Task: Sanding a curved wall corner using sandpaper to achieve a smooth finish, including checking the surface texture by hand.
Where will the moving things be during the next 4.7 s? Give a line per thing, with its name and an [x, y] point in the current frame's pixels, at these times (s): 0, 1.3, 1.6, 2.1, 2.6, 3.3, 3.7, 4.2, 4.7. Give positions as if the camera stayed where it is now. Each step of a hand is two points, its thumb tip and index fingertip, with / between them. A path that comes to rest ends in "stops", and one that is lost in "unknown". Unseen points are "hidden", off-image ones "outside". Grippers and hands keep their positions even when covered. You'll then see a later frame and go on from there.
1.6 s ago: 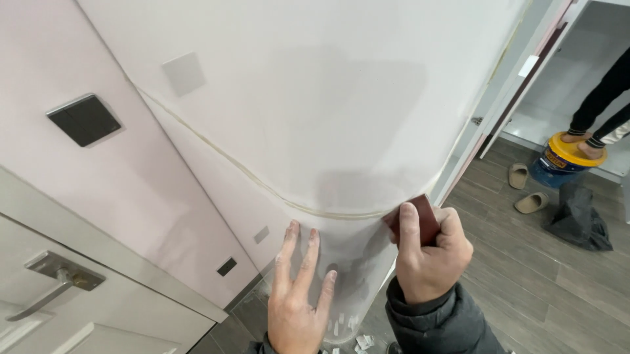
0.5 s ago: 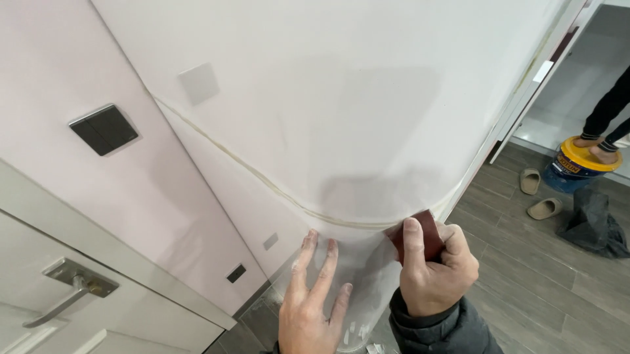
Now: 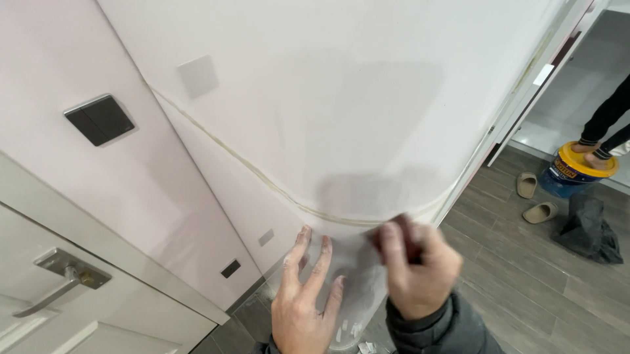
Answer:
folded reddish-brown sandpaper: [399, 237] [451, 210] [444, 220] [450, 210] [446, 210] [437, 224] [422, 235] [412, 239] [424, 234]
right hand: [397, 224]/[403, 246] [445, 200]/[444, 221] [436, 206]/[443, 232] [438, 203]/[442, 225] [435, 203]/[444, 229] [427, 212]/[442, 223] [427, 217]/[441, 239] [415, 223]/[427, 249] [428, 217]/[436, 245]

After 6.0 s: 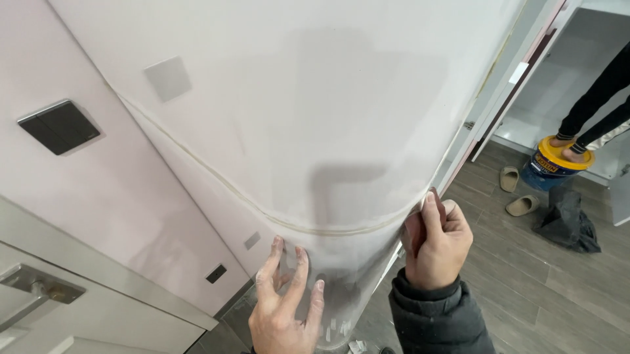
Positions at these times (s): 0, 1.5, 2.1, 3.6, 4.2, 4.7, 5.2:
folded reddish-brown sandpaper: [424, 218] [431, 235] [428, 225] [422, 225] [372, 248] [366, 250] [395, 243]
left hand: [316, 283]/[306, 254] [383, 293]/[378, 272] [369, 300]/[367, 290] [310, 274]/[296, 245] [315, 274]/[300, 245] [309, 271]/[307, 252] [309, 271]/[310, 259]
right hand: [420, 205]/[427, 235] [427, 221]/[419, 226] [416, 209]/[420, 211] [406, 214]/[411, 209] [371, 232]/[379, 231] [365, 236]/[373, 235] [396, 221]/[399, 231]

